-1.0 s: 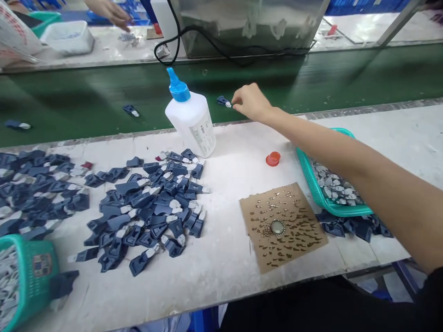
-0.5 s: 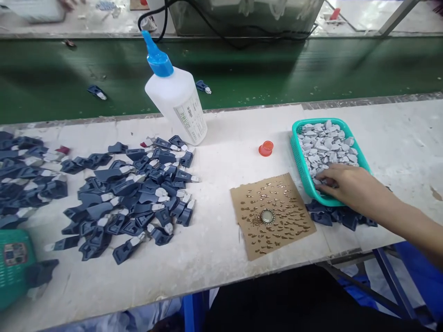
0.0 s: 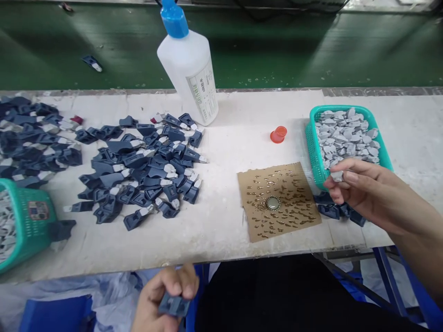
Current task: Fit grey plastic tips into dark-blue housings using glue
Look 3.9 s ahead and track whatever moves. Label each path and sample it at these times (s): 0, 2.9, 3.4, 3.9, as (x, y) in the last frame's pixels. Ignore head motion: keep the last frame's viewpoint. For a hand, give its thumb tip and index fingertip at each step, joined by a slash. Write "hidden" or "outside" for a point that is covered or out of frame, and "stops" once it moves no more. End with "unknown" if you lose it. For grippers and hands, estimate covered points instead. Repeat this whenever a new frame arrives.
grey plastic tip: (337, 176) (233, 56) (233, 56) hidden
right hand: (337, 175)/(330, 174) (303, 86)/(302, 95) (331, 180)/(328, 183) (342, 176)/(336, 176)

